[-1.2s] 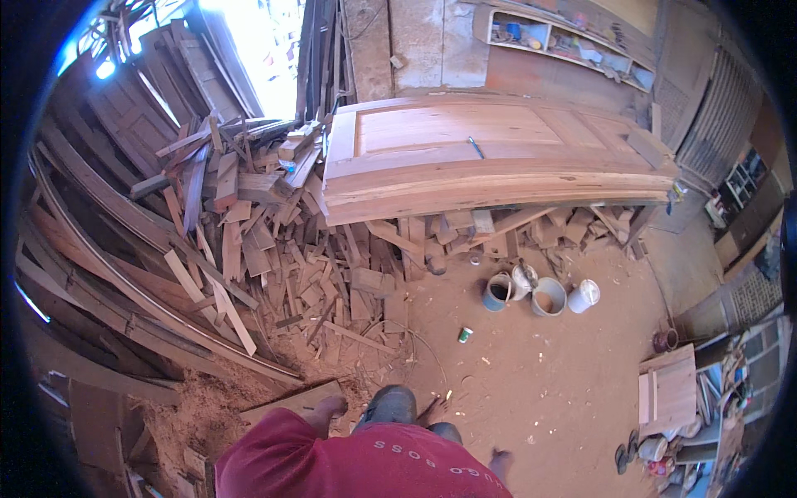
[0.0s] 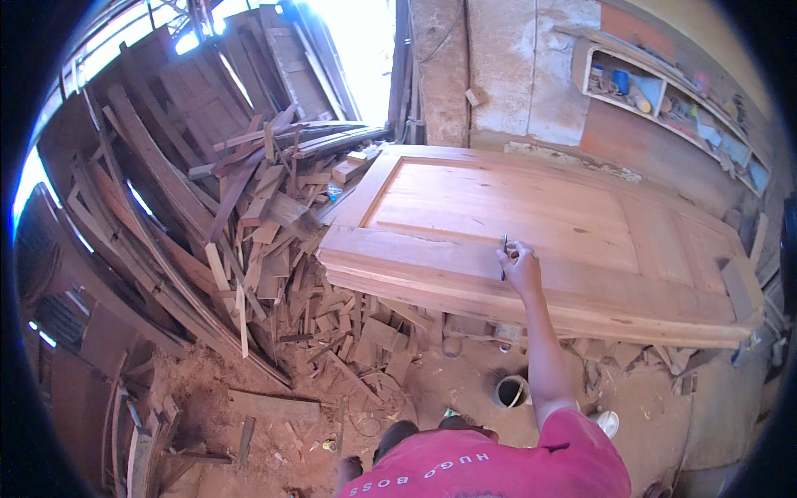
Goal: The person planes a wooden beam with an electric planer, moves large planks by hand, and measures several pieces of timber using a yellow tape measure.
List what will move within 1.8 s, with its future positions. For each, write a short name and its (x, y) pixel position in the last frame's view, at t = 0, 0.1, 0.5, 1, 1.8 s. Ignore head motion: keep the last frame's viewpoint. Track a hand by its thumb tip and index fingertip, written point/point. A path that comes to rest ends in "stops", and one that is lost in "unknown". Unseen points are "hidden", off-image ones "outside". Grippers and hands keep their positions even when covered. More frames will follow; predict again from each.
dark pen-like tool: (504, 256) (501, 260) (502, 265) (528, 252) (326, 483)
left hand: (356, 460)/(354, 459) (356, 474)/(355, 474) (385, 487)/(385, 486) (401, 471)/(399, 466) (312, 488)/(316, 488)
right hand: (501, 254)/(511, 249) (495, 258)/(507, 257) (500, 262)/(509, 262) (523, 248)/(522, 256) outside/(319, 480)

